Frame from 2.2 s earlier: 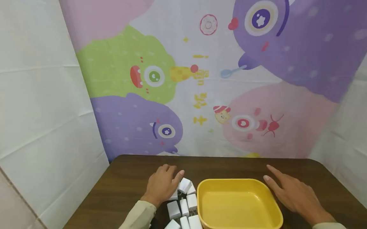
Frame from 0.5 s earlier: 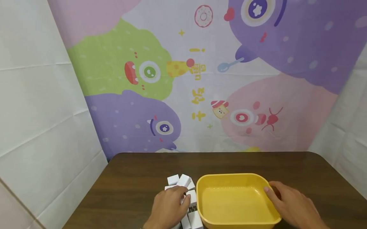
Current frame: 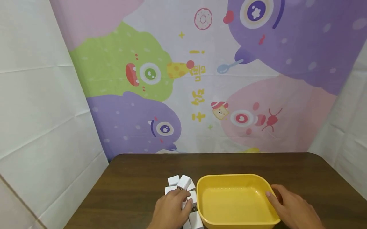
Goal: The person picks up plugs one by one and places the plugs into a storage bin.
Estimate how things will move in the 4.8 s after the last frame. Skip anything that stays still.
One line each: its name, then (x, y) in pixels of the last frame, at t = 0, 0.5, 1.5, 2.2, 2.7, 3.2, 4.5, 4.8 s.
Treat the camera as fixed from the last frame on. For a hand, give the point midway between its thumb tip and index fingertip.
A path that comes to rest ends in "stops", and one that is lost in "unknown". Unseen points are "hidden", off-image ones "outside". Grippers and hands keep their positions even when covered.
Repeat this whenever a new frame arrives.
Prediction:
white plug: (185, 206) (185, 206) (185, 206) (187, 204) (185, 199) (185, 198) (183, 189) (186, 185)
left hand: (188, 194) (190, 197) (186, 199) (189, 198) (183, 194) (183, 194) (180, 187) (182, 183)

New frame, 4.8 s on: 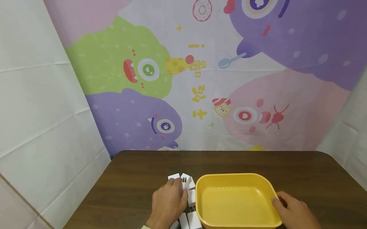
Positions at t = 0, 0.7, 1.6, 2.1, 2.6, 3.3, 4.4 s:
white plug: (185, 185) (187, 184) (196, 184) (206, 187) (214, 192) (225, 204) (245, 213)
left hand: (182, 182) (183, 179) (192, 176) (202, 178) (209, 182) (220, 194) (238, 202)

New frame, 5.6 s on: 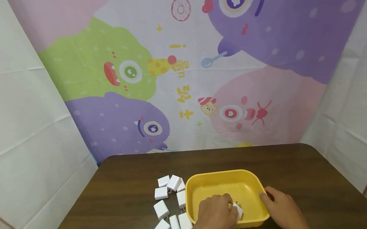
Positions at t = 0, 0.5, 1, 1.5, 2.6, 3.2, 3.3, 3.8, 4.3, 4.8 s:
left hand: (231, 200) (228, 196) (219, 195) (206, 191) (177, 193) (174, 197) (173, 197) (172, 200) (167, 200) (165, 199)

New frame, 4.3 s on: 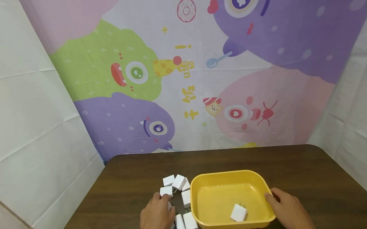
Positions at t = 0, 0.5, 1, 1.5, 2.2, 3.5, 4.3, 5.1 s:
white plug: (169, 206) (169, 206) (168, 205) (167, 205) (167, 205) (166, 199) (172, 196) (178, 194)
left hand: (171, 199) (170, 198) (169, 197) (169, 200) (168, 200) (167, 192) (173, 189) (178, 188)

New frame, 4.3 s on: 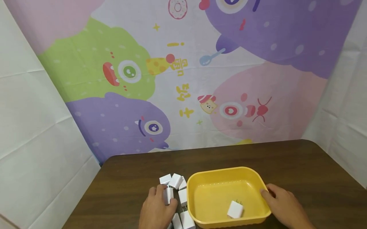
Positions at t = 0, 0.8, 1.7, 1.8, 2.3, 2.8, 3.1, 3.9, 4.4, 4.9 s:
white plug: (169, 195) (174, 194) (195, 190) (197, 190) (207, 192) (215, 194) (217, 193) (222, 193) (227, 193) (230, 193)
left hand: (169, 189) (175, 187) (195, 184) (197, 185) (206, 186) (213, 187) (214, 188) (218, 189) (222, 189) (224, 190)

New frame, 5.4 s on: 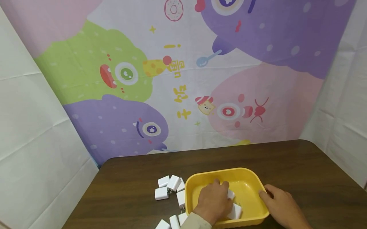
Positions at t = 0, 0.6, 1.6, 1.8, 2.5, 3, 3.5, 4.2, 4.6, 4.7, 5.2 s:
left hand: (224, 190) (219, 187) (201, 182) (195, 181) (181, 192) (173, 200) (174, 205) (174, 213) (174, 210) (172, 210) (171, 214)

